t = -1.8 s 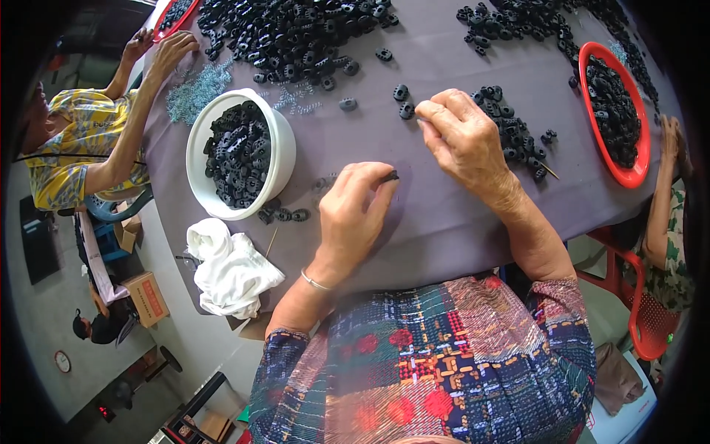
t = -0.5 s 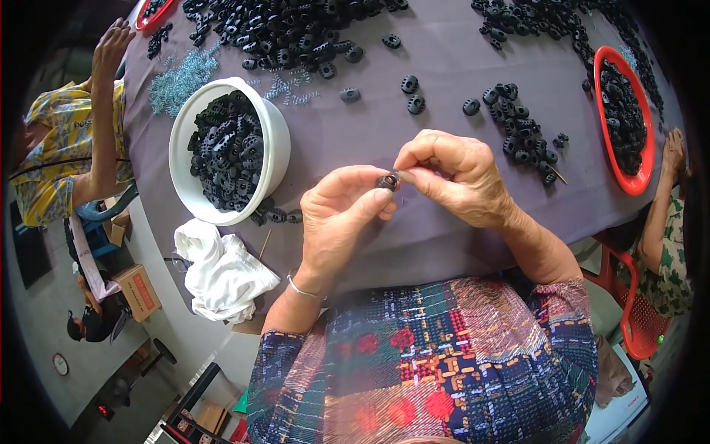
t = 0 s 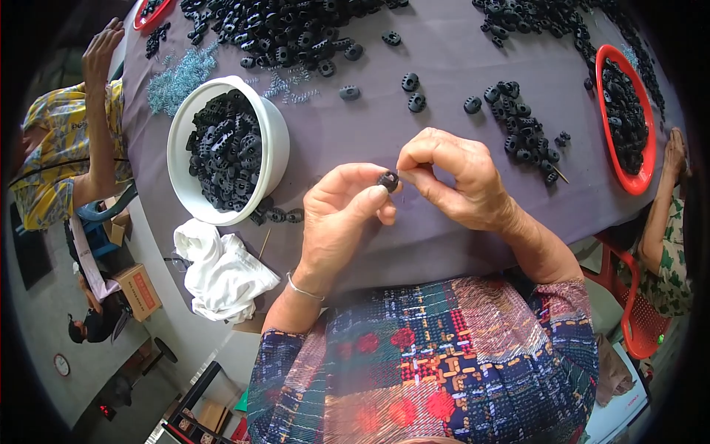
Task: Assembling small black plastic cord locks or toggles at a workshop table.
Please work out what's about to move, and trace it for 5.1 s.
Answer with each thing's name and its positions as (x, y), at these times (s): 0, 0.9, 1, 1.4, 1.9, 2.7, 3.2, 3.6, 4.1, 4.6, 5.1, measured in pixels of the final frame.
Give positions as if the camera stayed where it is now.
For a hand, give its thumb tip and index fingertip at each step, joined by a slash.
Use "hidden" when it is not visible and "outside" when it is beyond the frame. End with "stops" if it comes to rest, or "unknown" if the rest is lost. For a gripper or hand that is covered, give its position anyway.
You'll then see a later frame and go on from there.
small metal spring: hidden hidden hidden hidden hidden hidden hidden hidden (398, 195) (403, 175) hidden
left hand: (378, 191)/(382, 173) (378, 193)/(379, 169) (383, 194)/(380, 168) (385, 191)/(382, 171) (372, 184)/(390, 173) (375, 187)/(383, 172) (384, 192)/(390, 165) (394, 203)/(389, 171) (394, 204)/(388, 176) (385, 194)/(386, 166) (389, 197)/(388, 178)
right hand: (409, 172)/(408, 165) (412, 182)/(409, 178) (411, 180)/(407, 175) (409, 179)/(405, 173) (408, 183)/(407, 179) (408, 186)/(408, 183) (413, 187)/(411, 182) (414, 183)/(412, 181) (418, 193)/(415, 188) (425, 175)/(423, 168) (421, 178)/(416, 175)

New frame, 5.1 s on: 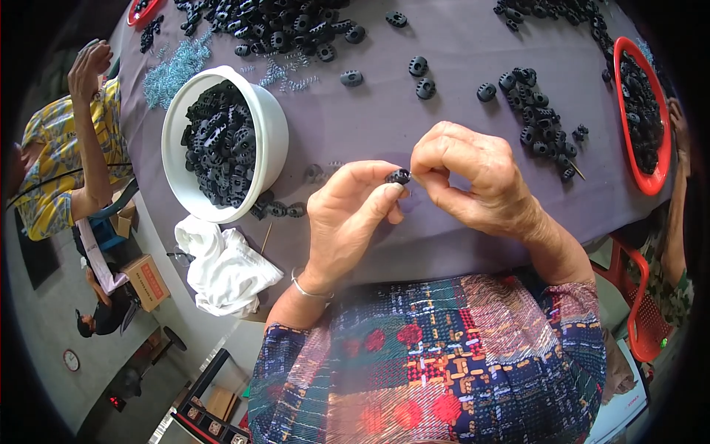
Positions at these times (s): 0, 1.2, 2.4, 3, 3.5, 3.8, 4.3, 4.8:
black oval cord lock body: (399, 176) (393, 169) (428, 176) (434, 176) (446, 192) (439, 197) (436, 199) (438, 203)
left hand: (396, 190)/(395, 170) (381, 179)/(392, 164) (420, 189)/(428, 175) (424, 183)/(434, 174) (433, 195)/(441, 186) (433, 204)/(440, 195) (429, 205)/(436, 196) (429, 210)/(439, 199)
right hand: (431, 171)/(426, 168) (423, 172)/(400, 151) (403, 94)/(389, 69) (333, 51)/(325, 37) (422, 119)/(396, 98) (435, 127)/(423, 120) (434, 119)/(421, 99) (439, 120)/(427, 107)

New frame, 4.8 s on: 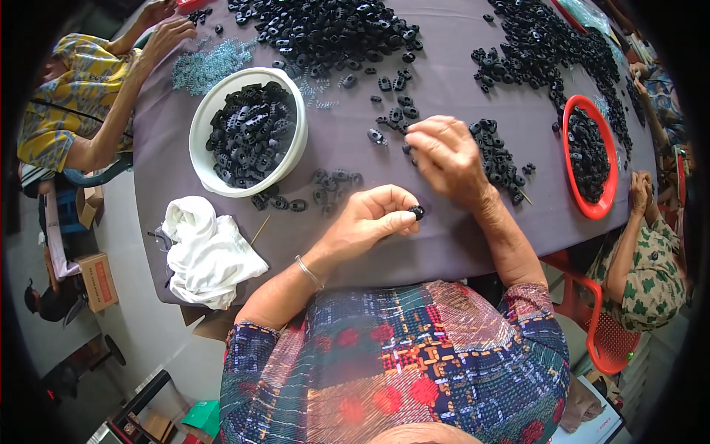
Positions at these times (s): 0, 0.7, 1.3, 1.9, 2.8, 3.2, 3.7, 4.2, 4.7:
black oval cord lock body: (416, 212) (415, 213) (411, 213) (407, 215) (400, 219) (396, 226) (393, 222) (391, 217) (408, 218)
handful of black cord lock parts: (402, 124) (399, 115) (415, 145) (430, 145) (446, 138) (453, 134) hidden hidden hidden
right hand: (420, 153)/(414, 141) (404, 162)/(392, 147) (438, 145)/(432, 128) (440, 136)/(435, 109) (411, 170)/(409, 151) (393, 177)/(389, 160) (396, 163)/(395, 146) (418, 131)/(418, 120) (454, 117)/(454, 101)

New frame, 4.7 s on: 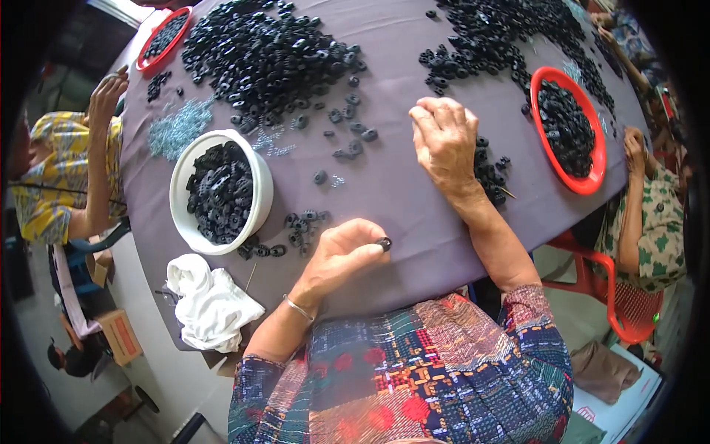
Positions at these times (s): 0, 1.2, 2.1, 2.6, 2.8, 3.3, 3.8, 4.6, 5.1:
black oval cord lock body: (384, 243) (390, 241) (381, 237) (357, 218) (355, 215) (363, 215) (364, 216) stops
small black cord lock plunger: hidden hidden (368, 176) (371, 186) (371, 198) (365, 206) (365, 207) (373, 212) (372, 213)
left hand: (377, 248)/(381, 241) (385, 247)/(388, 239) (375, 243)/(382, 236) (353, 225)/(360, 217) (350, 222)/(356, 211) (357, 224)/(362, 212) (361, 225)/(363, 213) (368, 225)/(367, 216) (368, 227)/(366, 219)
right hand: (414, 129)/(410, 113) (388, 161)/(379, 146) (374, 177)/(364, 169) (375, 184)/(369, 178) (375, 196)/(371, 189) (371, 203)/(367, 196) (372, 206)/(369, 201) (382, 212)/(376, 206) (380, 214)/(380, 209)

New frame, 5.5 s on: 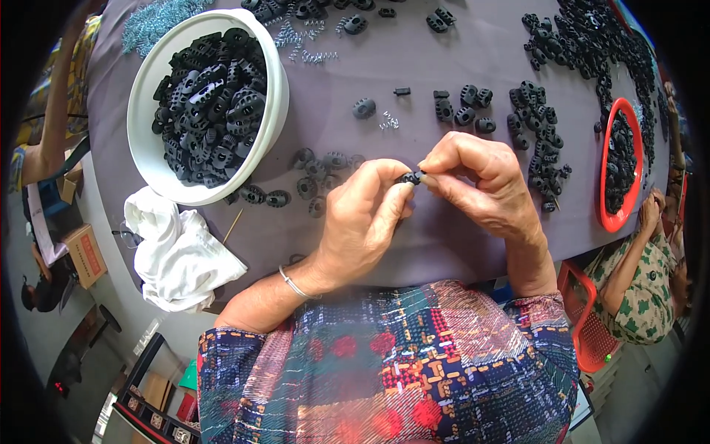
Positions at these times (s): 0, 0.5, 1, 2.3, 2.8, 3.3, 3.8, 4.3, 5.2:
black oval cord lock body: (407, 179) (407, 173) (414, 173) (413, 185) (411, 186) (411, 190) (423, 178) (421, 172) hidden
left hand: (406, 187)/(406, 176) (406, 183)/(406, 172) (405, 180)/(412, 165) (406, 189)/(411, 187) (402, 187)/(407, 183) (400, 186)/(401, 184) (395, 178)/(409, 179) (410, 182)/(413, 179) (420, 184)/(414, 174)
right hand: (433, 181)/(431, 170) (430, 172)/(429, 163) (429, 191)/(428, 152) (413, 199)/(424, 157) (414, 199)/(424, 166) (411, 198)/(422, 177) (419, 188)/(437, 159) (425, 190)/(420, 167) (345, 160)/(331, 136)

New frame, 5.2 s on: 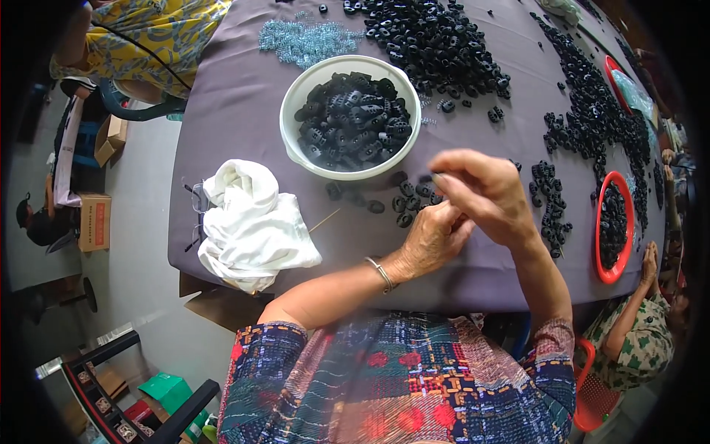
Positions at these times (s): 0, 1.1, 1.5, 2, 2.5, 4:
black oval cord lock body: hidden (444, 164) (485, 188) (476, 213) (477, 217) (484, 243)
left hand: (469, 224)/(465, 217) (474, 276)/(475, 262) (460, 216)/(465, 214) (466, 218)/(472, 211) (462, 216)/(472, 214) (479, 246)/(478, 236)
right hand: (442, 182)/(435, 167) (442, 172)/(444, 153) (478, 203)/(492, 166) (470, 232)/(482, 192) (476, 228)/(485, 208) (473, 182)/(472, 171)

